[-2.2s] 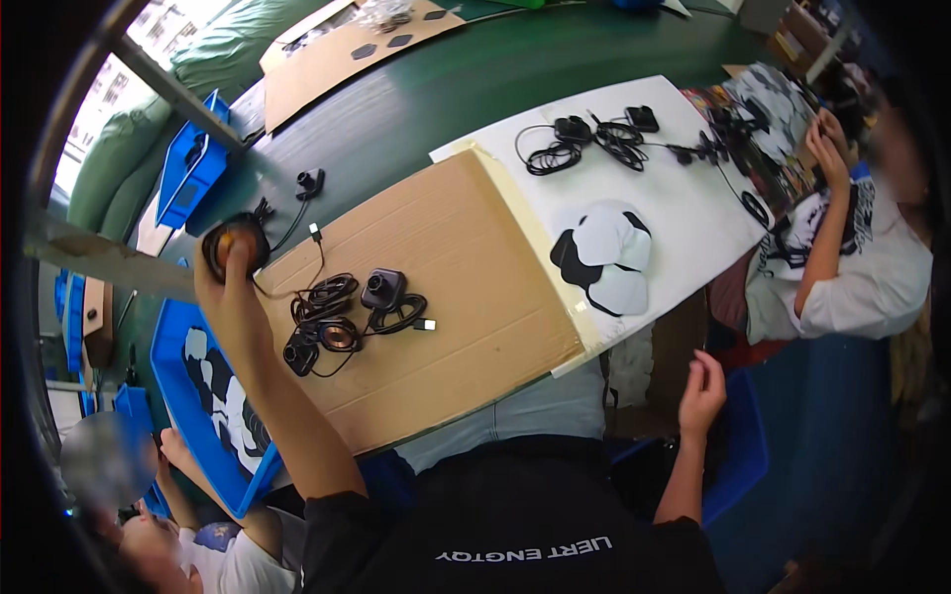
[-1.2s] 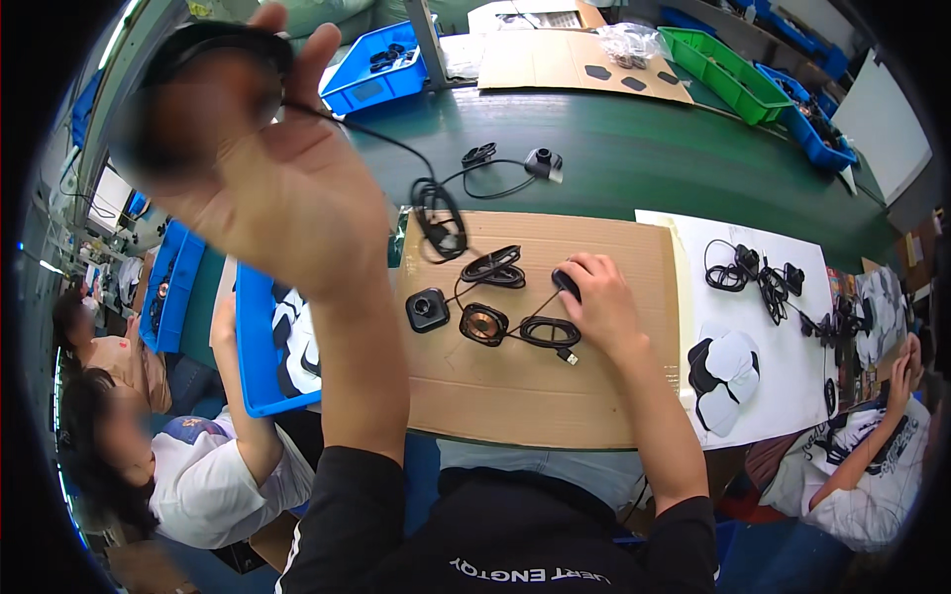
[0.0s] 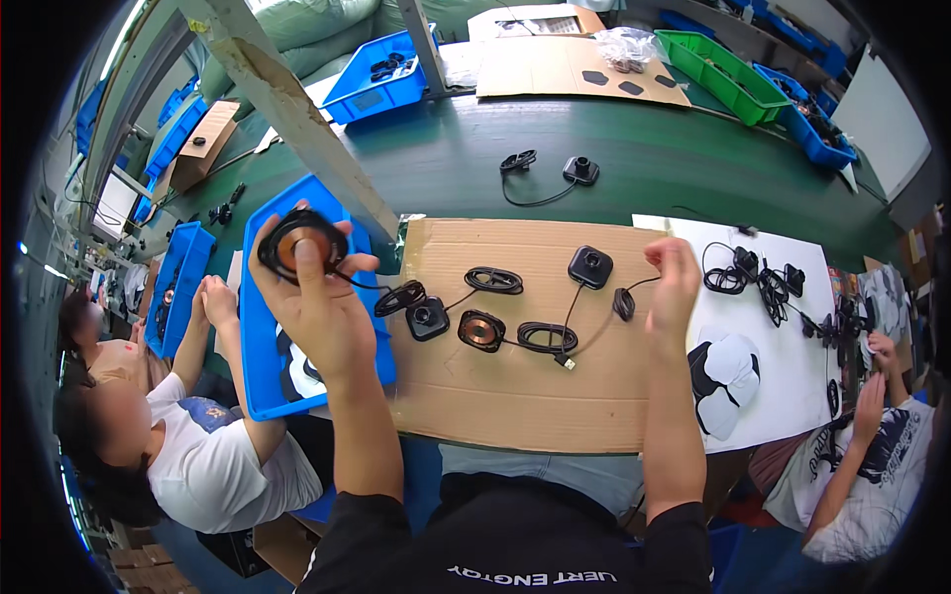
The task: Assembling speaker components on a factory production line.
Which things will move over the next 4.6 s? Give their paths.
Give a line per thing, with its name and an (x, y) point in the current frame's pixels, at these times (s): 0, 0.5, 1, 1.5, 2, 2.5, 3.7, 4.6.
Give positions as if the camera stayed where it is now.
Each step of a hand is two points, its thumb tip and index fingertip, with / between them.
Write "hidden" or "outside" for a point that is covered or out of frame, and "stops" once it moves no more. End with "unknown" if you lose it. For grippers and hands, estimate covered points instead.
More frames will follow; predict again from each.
black wired device with copper disc base: (303, 247) (311, 300) (574, 376) (585, 375) (581, 370) (593, 352) (585, 371) (585, 371)
black wired device with copper disc base: (480, 330) (484, 319) (483, 281) stops
black adhesive pad: hidden hidden hidden hidden (728, 356) (721, 364) (651, 461) (695, 531)
left hand: (301, 239)/(276, 221) (319, 337)/(265, 250) (561, 383)/(580, 354) (469, 324)/(464, 305) (562, 421)/(577, 397) (585, 393)/(600, 375) (645, 478)/(650, 468) (659, 509)/(663, 502)
right hand: (656, 243)/(646, 242) (510, 338)/(485, 314) (617, 345)/(597, 301) (584, 383)/(566, 350) (712, 373)/(726, 343) (719, 383)/(721, 355) (640, 482)/(646, 449) (703, 532)/(699, 531)

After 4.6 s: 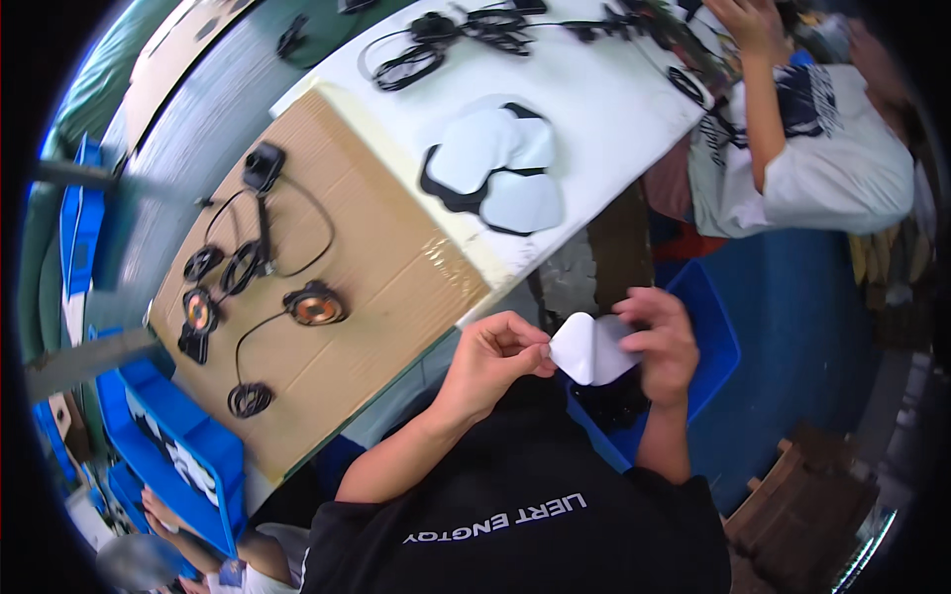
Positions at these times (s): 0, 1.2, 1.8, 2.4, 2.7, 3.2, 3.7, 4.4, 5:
black wired device with copper disc base: (315, 306) (260, 301) stops
black adhesive pad: (615, 347) (253, 212) (255, 254) (281, 294) (280, 295) (278, 296) (282, 298) stops
left hand: (548, 354)/(546, 342) (264, 313)/(259, 284) (260, 331)/(264, 271) (276, 341)/(258, 269) (287, 345)/(259, 266) (283, 344)/(255, 265) (284, 346)/(257, 267) (284, 347)/(255, 267) (278, 339)/(257, 271)
right hand: (628, 341)/(621, 344) (256, 195)/(250, 181) (246, 229)/(240, 213) (278, 272)/(271, 260) (281, 274)/(272, 264) (282, 277)/(273, 269) (286, 279)/(277, 272) (292, 283)/(279, 273) (294, 286)/(277, 276)

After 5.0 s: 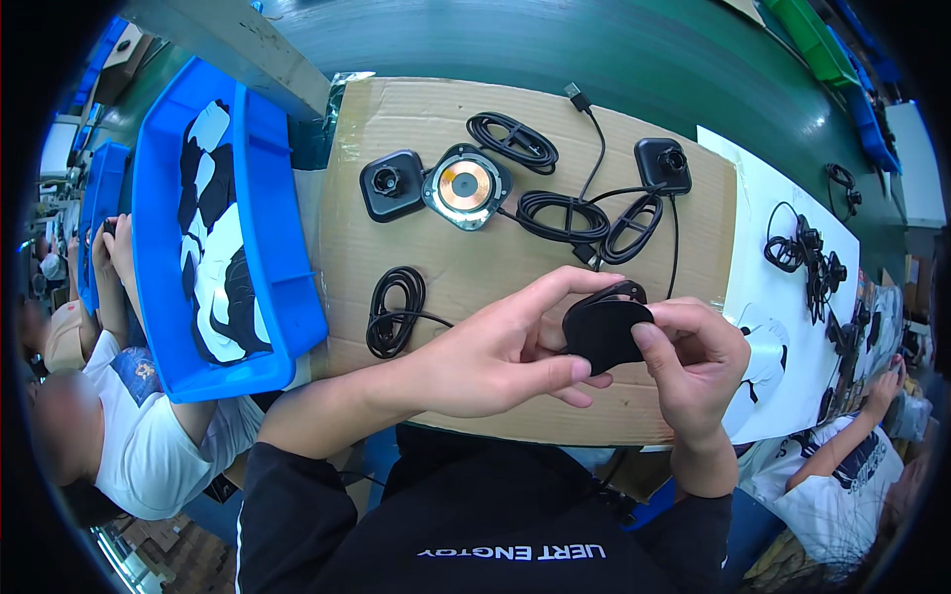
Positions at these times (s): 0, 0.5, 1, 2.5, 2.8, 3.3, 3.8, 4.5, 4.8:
black wired device with copper disc base: (663, 165) (663, 165) (663, 165) (657, 155) (702, 232) (681, 248) (700, 397) (618, 344) (612, 342)
black adhesive pad: (608, 334) (598, 331) (589, 317) hidden hidden hidden hidden hidden hidden
left hand: (579, 364)/(620, 280) (576, 345)/(604, 290) (582, 368)/(597, 288) (641, 147)/(660, 140) (662, 230)/(687, 210) (685, 238)/(713, 202) (438, 337)/(452, 275) (594, 350)/(613, 313) (590, 348)/(601, 328)
right hand: (632, 335)/(636, 315) (627, 311)/(635, 285) (623, 342)/(611, 267) (624, 531)/(635, 529) (693, 449)/(707, 436) (681, 270)/(666, 230) (681, 378)/(670, 347) (703, 371)/(729, 334) (740, 372)/(768, 350)

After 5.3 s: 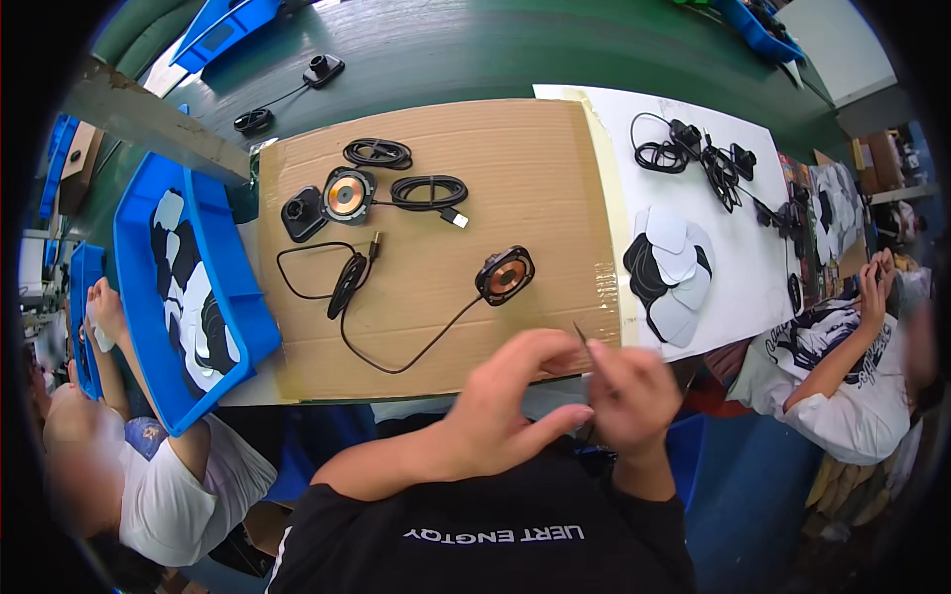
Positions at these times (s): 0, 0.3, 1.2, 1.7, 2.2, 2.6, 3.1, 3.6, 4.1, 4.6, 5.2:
black wired device with copper disc base: (505, 275) (505, 275) (505, 275) (505, 275) (505, 275) (505, 275) (462, 258) (461, 272) (457, 265) (461, 257) (462, 258)
black adhesive pad: (585, 347) (594, 381) (593, 410) (607, 439) (708, 465) (678, 414) (542, 231) (537, 229) (520, 243) (481, 273) (476, 273)
white backing paper: hidden hidden hidden (595, 429) (651, 390) hidden hidden hidden hidden hidden hidden
left hand: (570, 386)/(573, 340) (570, 396)/(578, 381) (592, 428)/(599, 423) (593, 418)/(596, 415) (634, 401)/(638, 392) (504, 282)/(507, 235) (463, 264)/(489, 243) (458, 281)/(479, 237) (452, 290)/(469, 212) (448, 313)/(472, 215) (449, 311)/(472, 219)
right hand: (602, 368)/(603, 343) (574, 398)/(589, 354) (577, 436)/(576, 385) (604, 450)/(609, 426) (705, 473)/(719, 468) (645, 402)/(649, 398) (564, 220)/(565, 198) (550, 220)/(552, 199) (535, 240)/(529, 218) (502, 262)/(495, 244) unknown

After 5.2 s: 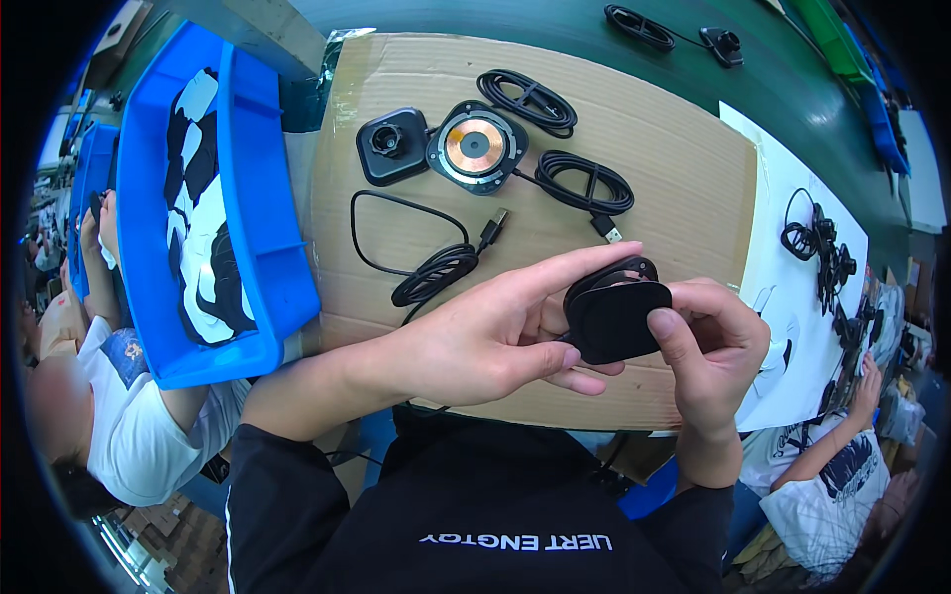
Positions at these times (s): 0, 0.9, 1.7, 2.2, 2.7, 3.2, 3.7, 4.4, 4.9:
black wired device with copper disc base: (612, 300) (613, 307) (612, 330) (607, 305) (629, 356) (661, 572) (596, 535) outside outside
black wired device with copper disc base: (475, 146) (475, 146) (475, 146) (475, 146) (475, 146) (475, 146) (544, 165) (507, 208) (507, 208)
black adhesive pad: (620, 323) (615, 323) (610, 329) (603, 303) (624, 350) hidden hidden hidden hidden
left hand: (574, 361)/(634, 250) (578, 356)/(631, 250) (584, 348)/(626, 286) (575, 283)/(611, 271) (593, 401)/(636, 300) (553, 201)/(610, 164) outside (504, 79)/(487, 29) (579, 170)/(580, 72)

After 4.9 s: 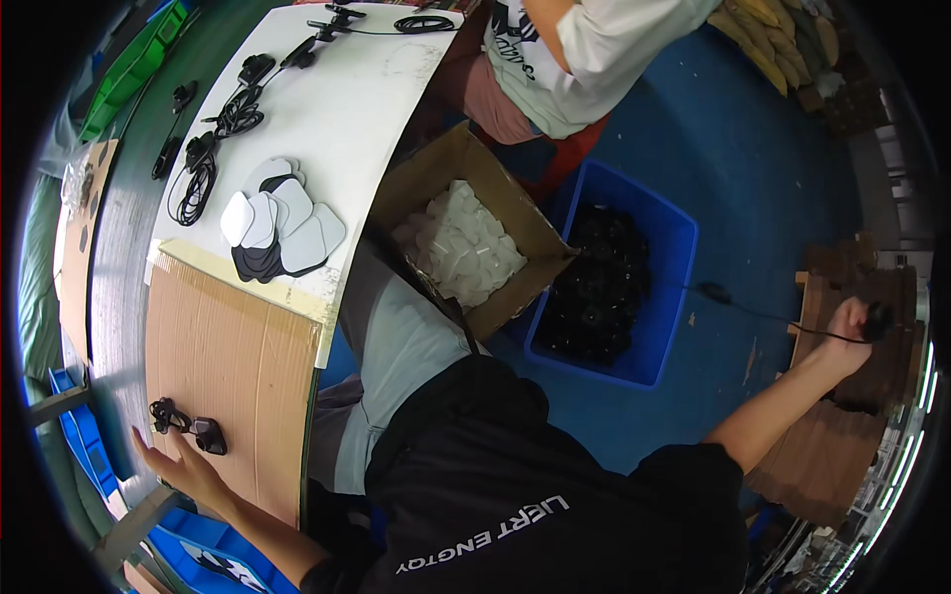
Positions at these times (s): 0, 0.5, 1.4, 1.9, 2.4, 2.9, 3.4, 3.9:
black wired device with copper disc base: (875, 319) (914, 317) hidden hidden hidden hidden hidden hidden
black wired device with copper disc base: (210, 435) (210, 435) (211, 442) (213, 479) (230, 425) stops
black adhesive pad: hidden hidden hidden hidden hidden (266, 216) (296, 397) (299, 395)
left hand: (169, 426)/(139, 423) (396, 379)/(394, 341) (230, 445)/(200, 424) (212, 480)/(195, 460) (241, 430)/(224, 392) (260, 470)/(214, 466) (304, 417)/(281, 401) (306, 416)/(304, 405)
right hand: (871, 306)/(875, 307) (903, 313)/(908, 304) (644, 263)/(642, 254) (266, 386)/(227, 378) (275, 397)/(261, 393) (264, 222)/(242, 220) (302, 380)/(267, 375) (309, 416)/(280, 384)

